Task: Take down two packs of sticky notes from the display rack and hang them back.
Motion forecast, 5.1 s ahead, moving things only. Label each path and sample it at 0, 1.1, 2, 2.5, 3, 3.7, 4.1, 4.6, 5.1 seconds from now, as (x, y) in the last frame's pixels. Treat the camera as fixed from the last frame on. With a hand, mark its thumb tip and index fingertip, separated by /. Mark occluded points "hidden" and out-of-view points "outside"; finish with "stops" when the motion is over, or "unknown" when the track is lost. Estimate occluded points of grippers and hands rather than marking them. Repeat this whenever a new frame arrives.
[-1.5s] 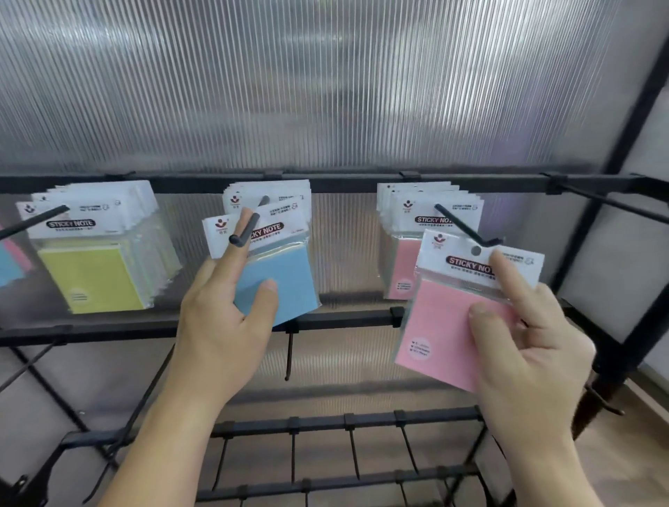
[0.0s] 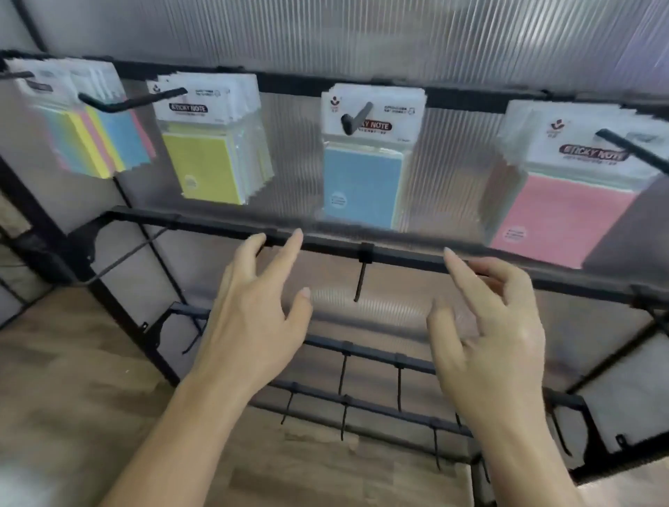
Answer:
left hand: (305, 284)/(298, 222) outside outside outside outside outside outside outside outside
right hand: (440, 304)/(443, 251) outside outside outside outside outside outside outside outside

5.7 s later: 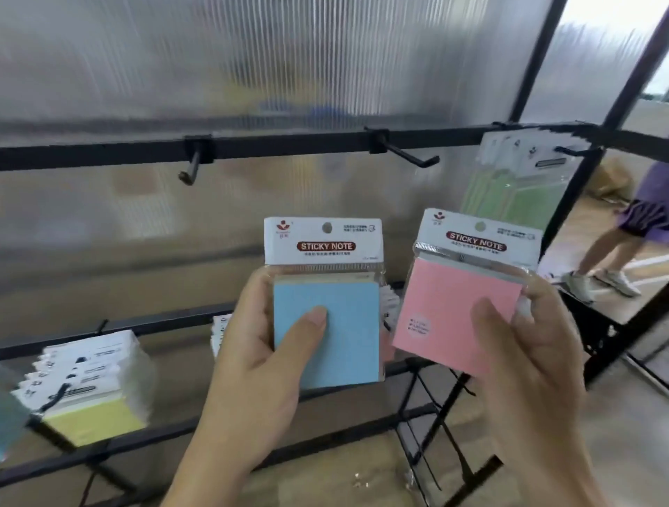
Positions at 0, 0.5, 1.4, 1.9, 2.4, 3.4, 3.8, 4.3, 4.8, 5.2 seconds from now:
blue sticky note pack: (326, 303) (579, 381) outside outside outside outside outside outside outside outside
pink sticky note pack: (465, 293) outside outside outside outside outside outside outside outside outside
left hand: (323, 308)/(320, 267) (579, 382)/(591, 353) outside outside outside outside outside outside outside outside
right hand: (472, 298)/(483, 275) outside outside outside outside outside outside outside outside outside

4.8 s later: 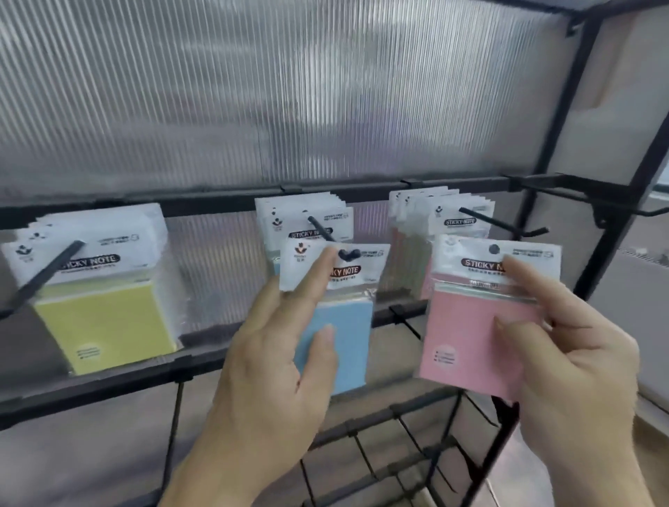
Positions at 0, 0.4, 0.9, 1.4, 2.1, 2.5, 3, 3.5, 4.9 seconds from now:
blue sticky note pack: (334, 316) (352, 290) (328, 272) (332, 264) hidden hidden hidden hidden hidden
pink sticky note pack: (484, 317) (538, 284) (480, 257) (486, 252) hidden hidden hidden hidden hidden
left hand: (333, 328)/(336, 240) (349, 306)/(347, 224) (335, 299)/(318, 238) (309, 351)/(272, 294) unknown
right hand: (500, 321)/(504, 268) (536, 284)/(561, 236) (468, 265)/(481, 218) (426, 338)/(404, 298) outside unknown

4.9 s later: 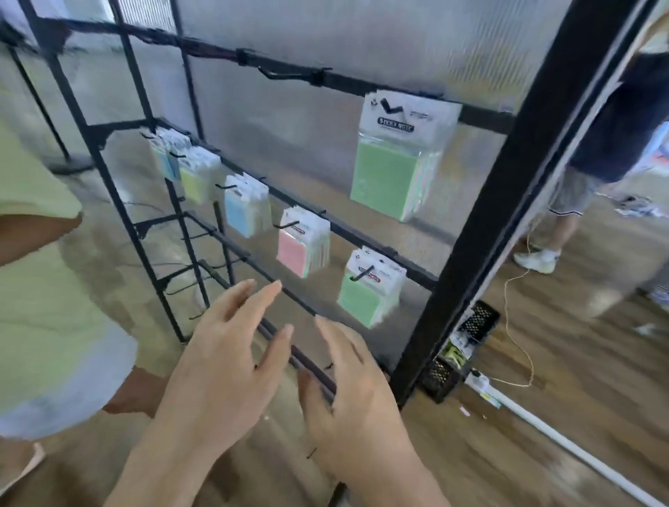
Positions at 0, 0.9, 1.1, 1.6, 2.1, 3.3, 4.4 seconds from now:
green sticky note pack: (391, 159) (374, 142) (371, 140) (345, 136) (320, 207) hidden hidden
green sticky note pack: (365, 291) (365, 291) (368, 292) (322, 288) (306, 299) hidden hidden
left hand: (288, 327)/(283, 277) (348, 291)/(345, 284) (348, 293)/(336, 293) (320, 273)/(317, 274) (302, 276)/(309, 280) unknown
right hand: (299, 367)/(311, 306) (389, 179)/(405, 177) (396, 180)/(400, 173) (371, 153)/(368, 158) (349, 232)/(357, 225) unknown

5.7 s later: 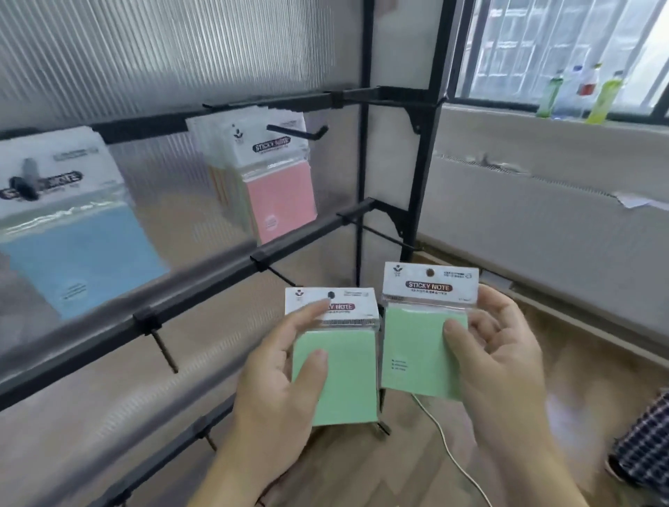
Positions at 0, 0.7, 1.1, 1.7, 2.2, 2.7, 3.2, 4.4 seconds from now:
green sticky note pack: (426, 330) (439, 141) (443, 138) (448, 134) (388, 145) (362, 132) stops
green sticky note pack: (334, 355) (391, 211) (399, 215) (410, 220) (398, 221) (419, 242) (431, 269) (405, 207)
left hand: (329, 354)/(337, 308) (379, 211)/(389, 190) unknown
right hand: (448, 319)/(460, 286) (453, 141)/(455, 106) unknown

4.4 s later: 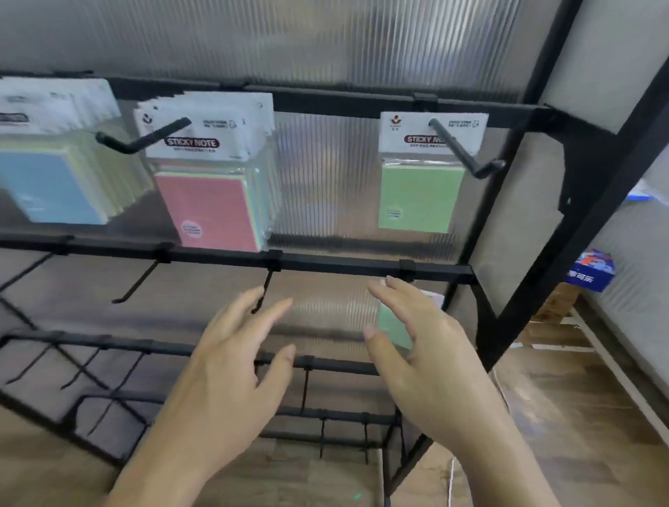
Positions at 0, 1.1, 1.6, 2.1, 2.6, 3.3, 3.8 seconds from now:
left hand: (293, 340)/(298, 288) outside outside outside outside outside outside
right hand: (365, 325)/(364, 268) outside outside outside outside outside outside

